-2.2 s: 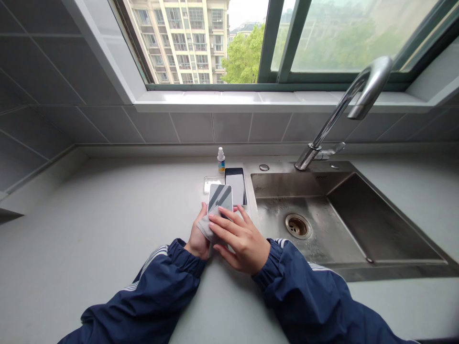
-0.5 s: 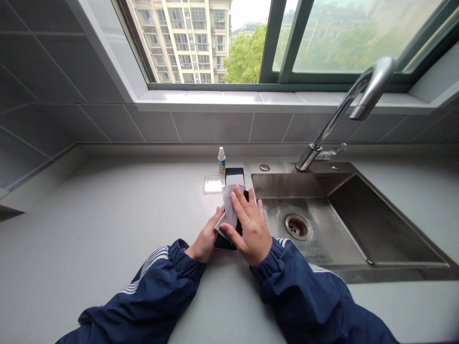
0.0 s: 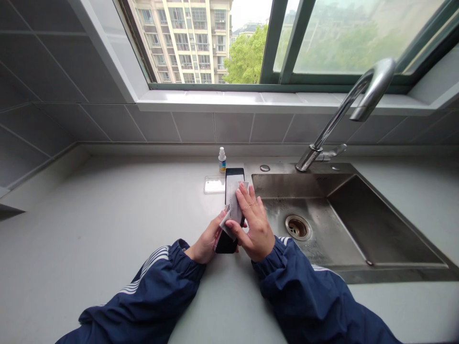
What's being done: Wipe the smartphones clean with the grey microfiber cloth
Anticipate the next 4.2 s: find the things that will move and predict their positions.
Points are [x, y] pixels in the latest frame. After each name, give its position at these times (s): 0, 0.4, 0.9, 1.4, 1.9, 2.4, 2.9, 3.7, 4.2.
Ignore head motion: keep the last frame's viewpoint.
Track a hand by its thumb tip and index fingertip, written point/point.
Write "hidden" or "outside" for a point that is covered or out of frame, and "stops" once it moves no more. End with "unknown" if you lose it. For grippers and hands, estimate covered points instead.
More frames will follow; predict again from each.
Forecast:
pink smartphone: [230, 227] [227, 215] [228, 222] [229, 225] [225, 217] [221, 216] [226, 222] [226, 226] [228, 233]
grey microfiber cloth: [234, 208] [223, 217] [237, 211] [224, 212] [222, 223] [249, 208] [239, 211] [235, 206] [240, 206]
left hand: [224, 211]/[243, 217] [217, 208]/[230, 203] [217, 206]/[234, 201] [215, 206]/[234, 202] [209, 201]/[230, 197] [219, 202]/[224, 216] [225, 205]/[228, 222] [226, 208]/[226, 231] [231, 211]/[230, 231]
right hand: [230, 220]/[237, 190] [227, 227]/[219, 214] [242, 211]/[234, 195] [231, 222]/[221, 205] [226, 235]/[218, 232] [264, 196]/[250, 200] [243, 206]/[242, 193] [244, 216]/[234, 196] [248, 209]/[242, 193]

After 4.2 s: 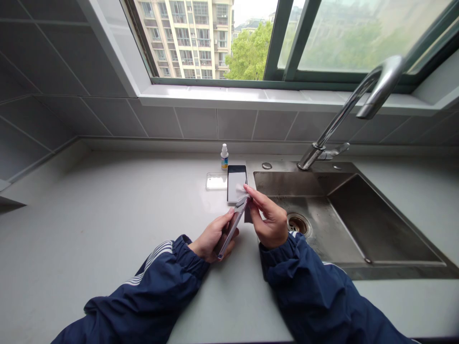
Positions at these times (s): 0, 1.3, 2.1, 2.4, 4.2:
pink smartphone: [231, 229] [226, 211] [235, 225] stops
grey microfiber cloth: [245, 203] [222, 216] [244, 197] [244, 196] [231, 215]
left hand: [234, 208]/[233, 227] [228, 209]/[228, 227] [232, 205]/[242, 210] [234, 208]/[239, 203] [235, 226]/[236, 195]
right hand: [252, 205]/[246, 189] [232, 239]/[216, 227] [252, 206]/[247, 196] [251, 202]/[250, 192] [245, 220]/[233, 206]

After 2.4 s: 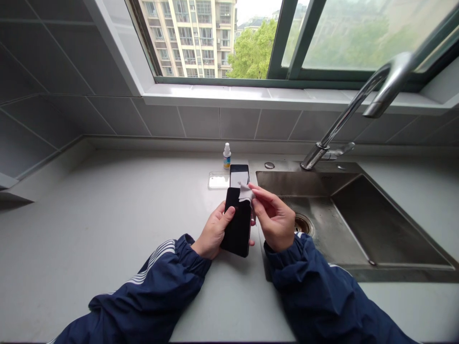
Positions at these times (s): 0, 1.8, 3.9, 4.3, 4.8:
pink smartphone: [237, 223] [237, 226] [225, 218] [228, 228] [229, 227]
grey microfiber cloth: [247, 196] [233, 214] [210, 243] [231, 204] [232, 210]
left hand: [237, 208]/[241, 202] [237, 226]/[238, 194] [227, 234]/[230, 231] [231, 209]/[237, 234] [220, 199]/[243, 201]
right hand: [254, 201]/[252, 192] [248, 220]/[236, 206] [220, 265]/[206, 245] [234, 224]/[229, 200] [225, 239]/[219, 215]

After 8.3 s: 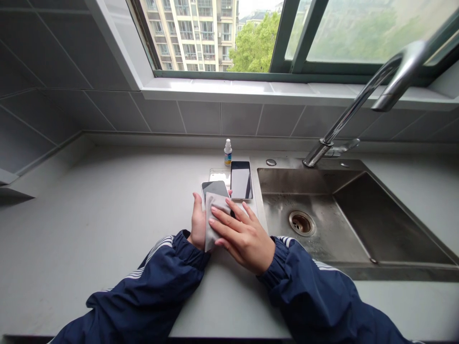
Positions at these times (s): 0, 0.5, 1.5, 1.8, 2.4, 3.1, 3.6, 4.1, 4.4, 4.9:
pink smartphone: [217, 208] [214, 207] [216, 201] [221, 192] [213, 200] [230, 217] [232, 220] [232, 225] [227, 217] [228, 215]
grey microfiber cloth: [217, 218] [214, 222] [231, 210] [242, 207] [239, 237] [235, 207] [238, 205] [235, 208] [227, 215] [240, 209]
left hand: [198, 193]/[231, 192] [193, 192]/[229, 190] [201, 189]/[226, 188] [211, 190]/[226, 183] [192, 185]/[224, 182] [220, 195]/[240, 192] [225, 198]/[242, 192] [222, 197]/[246, 193] [212, 192]/[242, 199] [209, 192]/[242, 196]
right hand: [219, 239]/[210, 222] [217, 248]/[209, 230] [238, 221]/[229, 209] [243, 204]/[239, 199] [237, 218]/[231, 222] [237, 222]/[229, 198] [234, 223]/[233, 192] [227, 231]/[230, 194] [219, 248]/[214, 215] [235, 221]/[230, 198]

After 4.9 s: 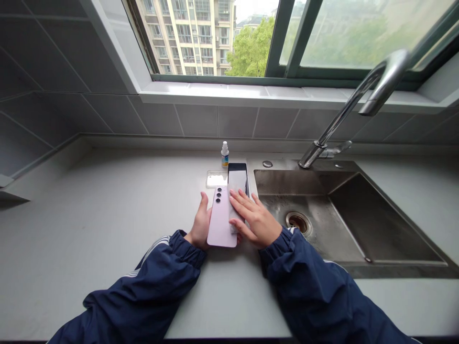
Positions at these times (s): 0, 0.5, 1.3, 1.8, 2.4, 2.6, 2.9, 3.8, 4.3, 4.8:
pink smartphone: [224, 216] [225, 217] [228, 224] [228, 224] [227, 221] [224, 219] [222, 216] [221, 215] [218, 211] [214, 210]
grey microfiber cloth: [236, 210] [234, 210] [236, 215] [236, 213] [233, 218] [229, 214] [222, 221] [220, 222] [226, 217] [217, 223]
left hand: [205, 194]/[237, 197] [205, 194]/[237, 197] [212, 196]/[249, 208] [215, 198]/[243, 200] [212, 195]/[237, 194] [209, 195]/[238, 196] [203, 193]/[235, 195] [198, 194]/[235, 198] [194, 194]/[232, 196] [190, 193]/[223, 195]
right hand: [230, 222]/[226, 200] [227, 227]/[223, 204] [230, 217]/[231, 194] [229, 219]/[232, 193] [221, 230]/[223, 200] [217, 236]/[220, 205] [211, 252]/[212, 218] [208, 254]/[209, 217] [215, 242]/[214, 216] [211, 253]/[206, 234]

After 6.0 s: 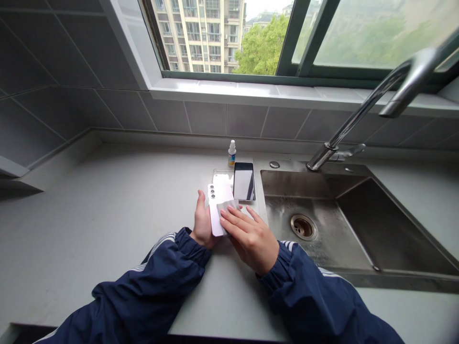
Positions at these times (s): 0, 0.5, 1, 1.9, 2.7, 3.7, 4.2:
pink smartphone: [222, 208] [219, 203] [218, 191] [217, 176] [222, 182] stops
grey microfiber cloth: [227, 213] [238, 217] [228, 226] [232, 229] [265, 212] [259, 208] [265, 216]
right hand: [231, 231]/[220, 221] [240, 224]/[226, 209] [234, 231]/[222, 224] [238, 230]/[227, 225] [259, 197]/[260, 197] [248, 183]/[250, 180] [253, 189]/[251, 187]

